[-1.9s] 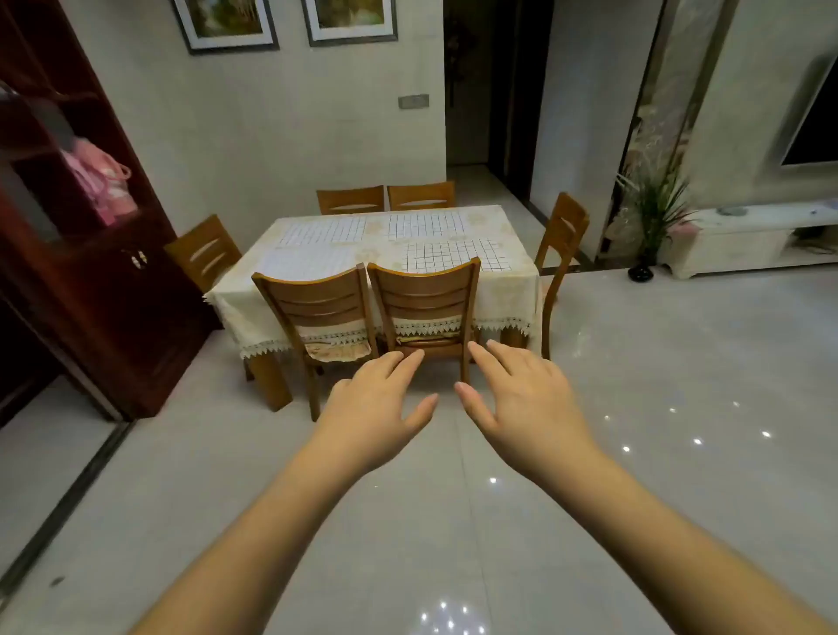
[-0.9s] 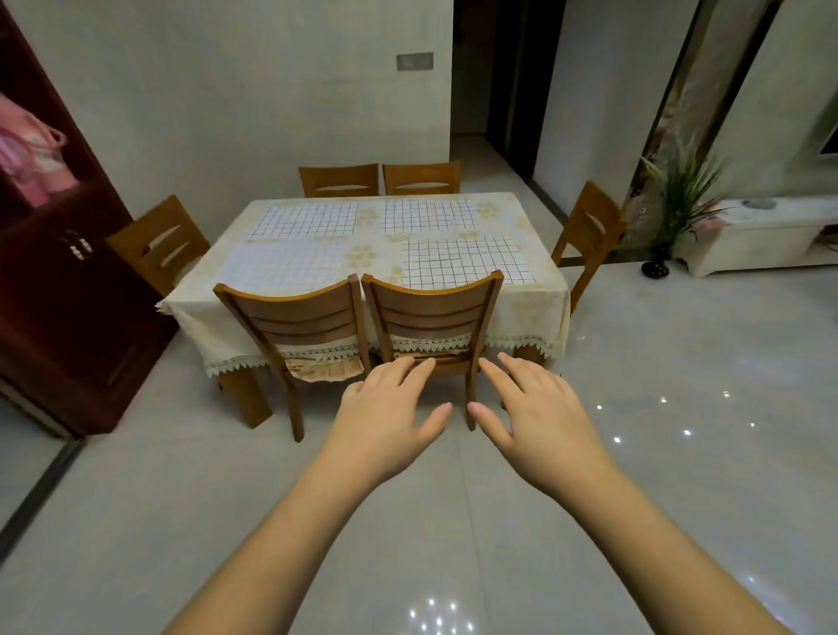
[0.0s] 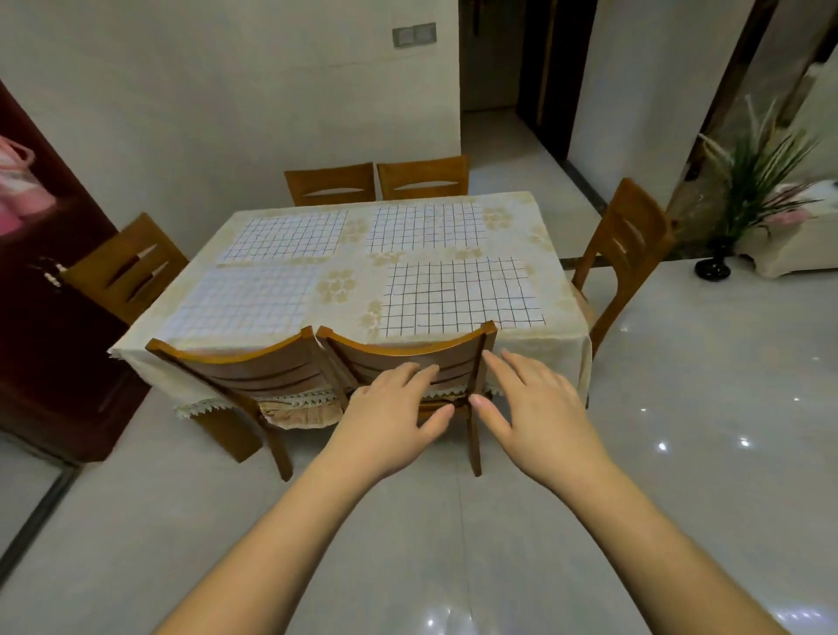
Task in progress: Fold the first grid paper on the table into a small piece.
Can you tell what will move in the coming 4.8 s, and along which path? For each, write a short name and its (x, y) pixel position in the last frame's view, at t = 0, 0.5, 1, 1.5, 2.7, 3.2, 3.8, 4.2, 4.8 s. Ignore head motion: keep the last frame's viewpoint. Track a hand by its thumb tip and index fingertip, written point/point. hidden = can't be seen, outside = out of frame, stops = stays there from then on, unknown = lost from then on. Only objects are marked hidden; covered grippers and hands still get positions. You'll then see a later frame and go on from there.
left hand: (450, 400)/(437, 355) (427, 325)/(416, 296) (418, 295)/(413, 274) (450, 276)/(445, 263) (433, 300)/(432, 286) (434, 300)/(430, 288) (414, 303)/(417, 298) (410, 302)/(416, 293) (410, 295)/(417, 289)
right hand: (475, 393)/(484, 347) (441, 310)/(455, 288) (423, 274)/(435, 263) (453, 266)/(457, 255) (477, 295)/(483, 286) (478, 299)/(484, 296) (505, 305)/(499, 296) stops

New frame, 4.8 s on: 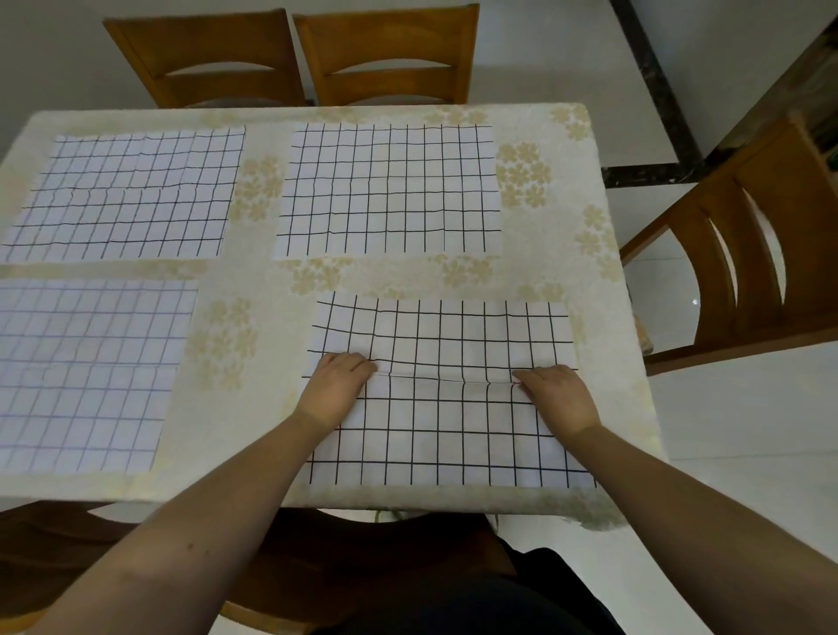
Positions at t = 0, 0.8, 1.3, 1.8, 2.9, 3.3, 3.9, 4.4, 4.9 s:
white paper with black grid: (445, 382) (442, 394) (444, 399) (444, 405) (444, 414) (428, 355) (433, 338) (436, 390) (438, 393)
left hand: (359, 381)/(371, 368) (339, 380)/(335, 385) (329, 389)/(335, 381) (318, 384)/(317, 372) (309, 383)/(304, 387) (276, 319)/(270, 322) (282, 372)/(281, 371) (268, 479)/(282, 465) (290, 466)/(294, 444)
right hand: (535, 402)/(520, 380) (541, 408)/(533, 399) (541, 405)/(536, 405) (544, 405)/(542, 406) (552, 399)/(550, 402) (567, 326)/(564, 326) (574, 381)/(561, 373) (572, 447)/(553, 429) (557, 451)/(552, 430)

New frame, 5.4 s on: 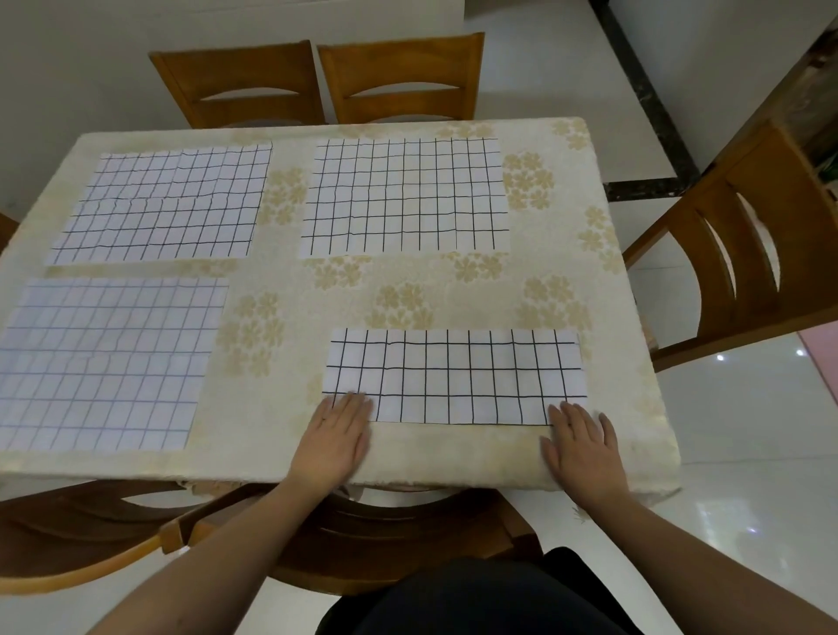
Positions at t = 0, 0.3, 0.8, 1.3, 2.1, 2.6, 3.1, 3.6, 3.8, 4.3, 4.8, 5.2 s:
left hand: (365, 432)/(367, 403) (421, 441)/(422, 404) (418, 435)/(423, 403) (415, 423)/(422, 393) (419, 422)/(423, 386) (389, 401)/(389, 370) (374, 399)/(363, 364) (360, 391)/(363, 364) (403, 396)/(403, 368) (440, 407)/(440, 374) (410, 401)/(404, 368) (356, 393)/(341, 362)
right hand: (549, 438)/(558, 418) (540, 433)/(556, 422) (512, 424)/(517, 392) (508, 422)/(521, 400) (507, 431)/(521, 392) (521, 429)/(540, 392) (526, 429)/(551, 391) (524, 420)/(546, 394) (483, 409)/(499, 381) (461, 409)/(477, 373) (524, 409)/(537, 379) (556, 409)/(569, 380)

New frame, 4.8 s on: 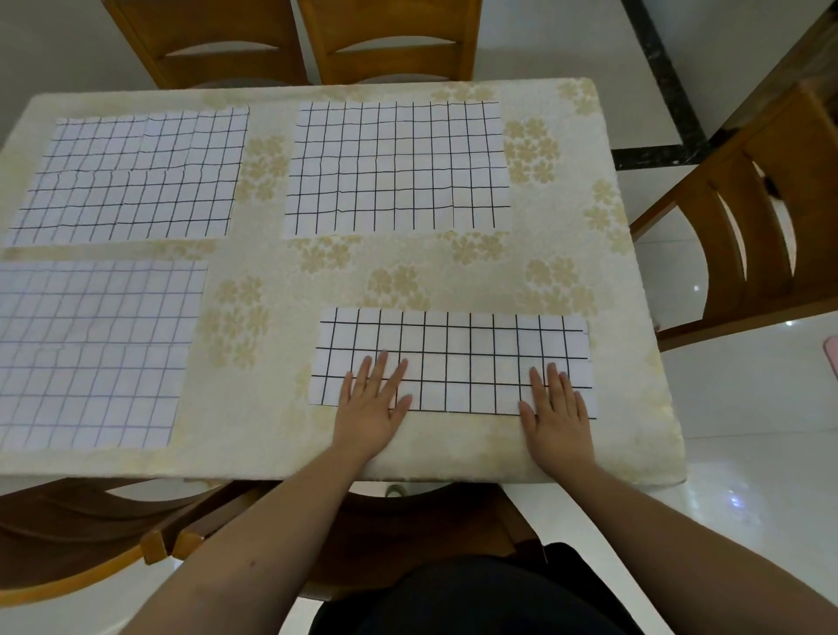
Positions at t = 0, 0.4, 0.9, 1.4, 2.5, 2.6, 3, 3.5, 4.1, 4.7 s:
white paper with black grid: (452, 361) (451, 361) (452, 361) (453, 362) (504, 364) (514, 361) (523, 357) (528, 361) stops
left hand: (406, 394)/(399, 359) (348, 386)/(331, 352) (318, 385)/(302, 377) (315, 384)/(304, 393) (457, 369)/(453, 367) (479, 367)/(474, 362) (543, 380)/(535, 367) (523, 388)/(520, 358) (480, 398)/(474, 362) (480, 394)/(467, 357)
right hand: (525, 402)/(539, 369) (559, 401)/(572, 370) (571, 404)/(579, 376) (501, 412)/(490, 385) (460, 421)/(458, 379) (480, 406)/(474, 371) (564, 331)/(545, 359) (574, 356)/(601, 369) (581, 359)/(591, 358) (582, 364)/(591, 364)

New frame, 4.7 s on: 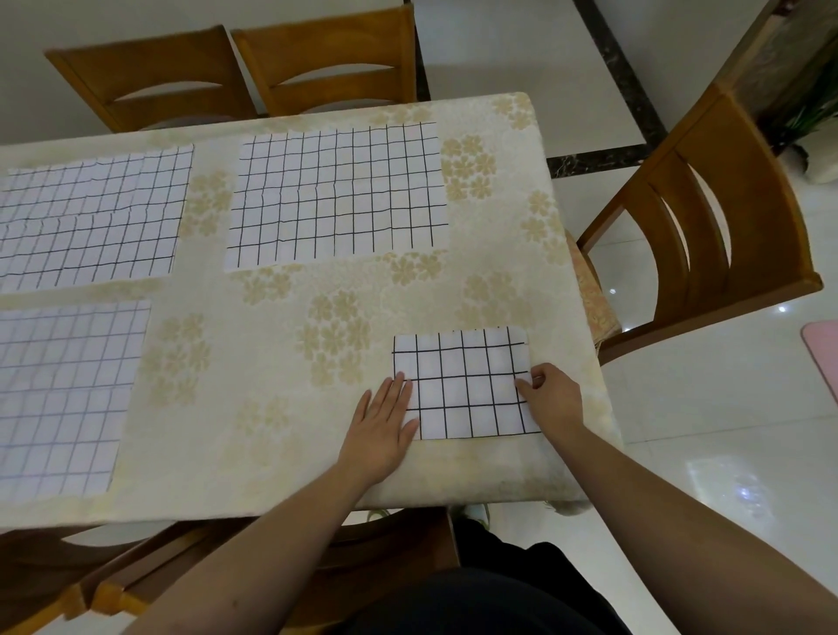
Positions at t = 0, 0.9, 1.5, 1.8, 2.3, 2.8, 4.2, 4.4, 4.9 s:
white paper with black grid: (465, 384) (463, 382) (463, 382) (464, 383) (463, 385) (463, 396) (415, 411) (416, 406) (411, 399)
left hand: (413, 417)/(405, 379) (431, 399)/(431, 367) (425, 399)/(415, 355) (414, 380)/(416, 354) (453, 346)/(449, 326) (452, 346)/(446, 343) (375, 395)/(365, 391) (370, 396)/(363, 395) (364, 385)/(354, 367)
right hand: (520, 379)/(531, 378) (464, 406)/(461, 377) (496, 398)/(508, 362) (495, 398)/(506, 362) (501, 419)/(500, 400) (503, 444)/(494, 441) (454, 413)/(466, 415) (452, 409)/(466, 409) (460, 387)/(469, 380)

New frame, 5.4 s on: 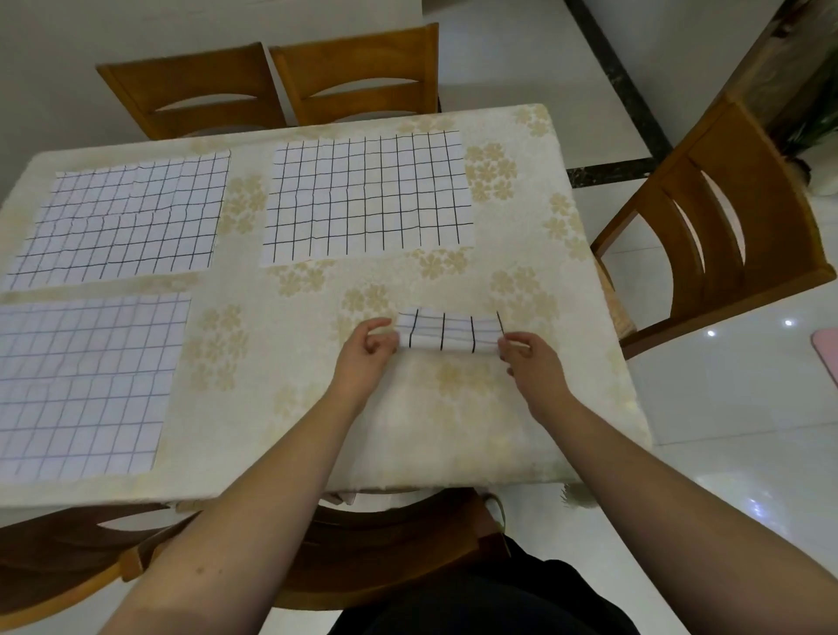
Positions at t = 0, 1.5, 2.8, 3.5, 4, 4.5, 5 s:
white paper with black grid: (448, 333) (451, 378) (454, 383) (451, 386) (445, 391) (454, 394) (473, 384)
left hand: (396, 335)/(392, 321) (422, 352)/(422, 341) (454, 403)/(452, 373) (410, 395)/(395, 364) (404, 405)/(399, 415) (415, 401)/(404, 403) (425, 398)/(418, 411)
right hand: (503, 337)/(503, 336) (496, 366)/(499, 368) (466, 385)/(474, 360) (498, 378)/(512, 363) (480, 385)/(495, 386) (491, 385)/(497, 391) (514, 373)/(514, 368)

